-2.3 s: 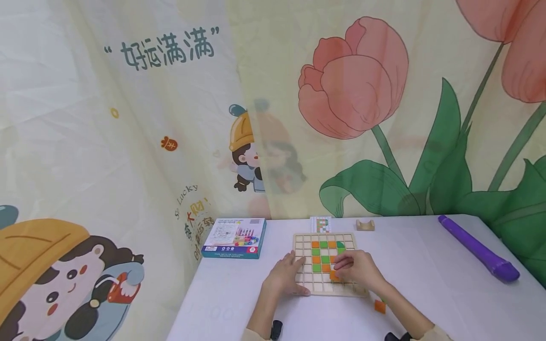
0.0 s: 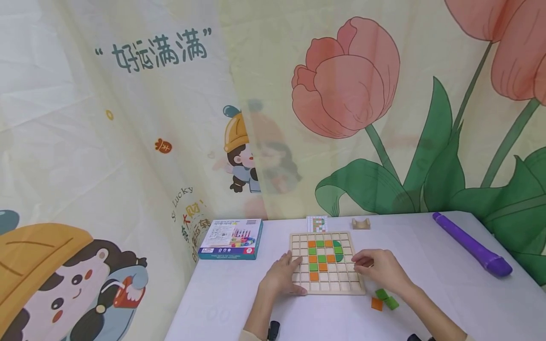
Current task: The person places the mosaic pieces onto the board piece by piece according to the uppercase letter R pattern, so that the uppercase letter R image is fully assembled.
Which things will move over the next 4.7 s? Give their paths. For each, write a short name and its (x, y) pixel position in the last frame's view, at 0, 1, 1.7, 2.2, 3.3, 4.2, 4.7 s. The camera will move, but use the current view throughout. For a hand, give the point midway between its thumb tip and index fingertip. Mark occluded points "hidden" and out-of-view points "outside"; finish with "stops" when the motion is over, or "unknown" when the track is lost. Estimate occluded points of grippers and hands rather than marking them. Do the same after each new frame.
green square tile: (381, 295) (380, 293) (383, 293) (382, 288) (342, 271) (334, 275) (333, 276)
right hand: (354, 267) (378, 294) (380, 292) (382, 284) (340, 267) (332, 272) (335, 274)

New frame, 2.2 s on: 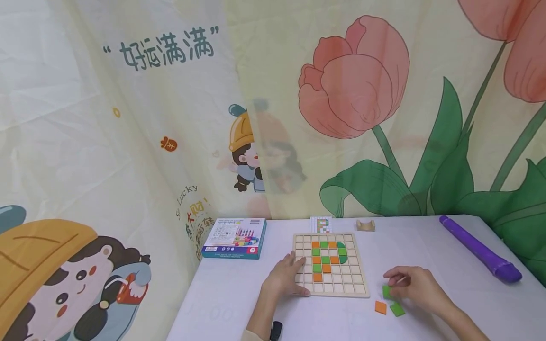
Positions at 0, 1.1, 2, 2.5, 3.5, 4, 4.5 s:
green square tile: (387, 292) (346, 273) (337, 277) stops
right hand: (387, 287) (344, 269) (336, 274) (339, 276) (372, 281) (389, 301) (392, 308)

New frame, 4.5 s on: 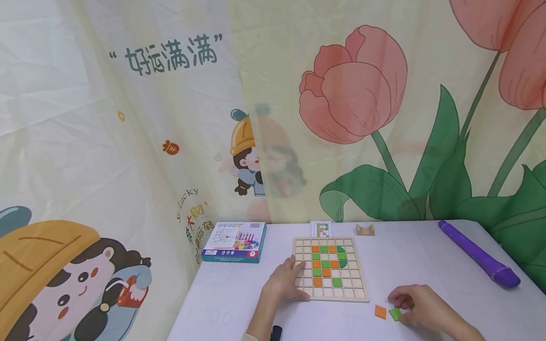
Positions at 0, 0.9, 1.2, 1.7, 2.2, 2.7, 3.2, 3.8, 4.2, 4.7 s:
green square tile: (396, 314) (386, 301) (375, 295) (359, 290) (339, 289) (321, 289) stops
right hand: (392, 312) (388, 297) (376, 290) (358, 286) (336, 284) (320, 286) (317, 288) (322, 288) (340, 291) (372, 309)

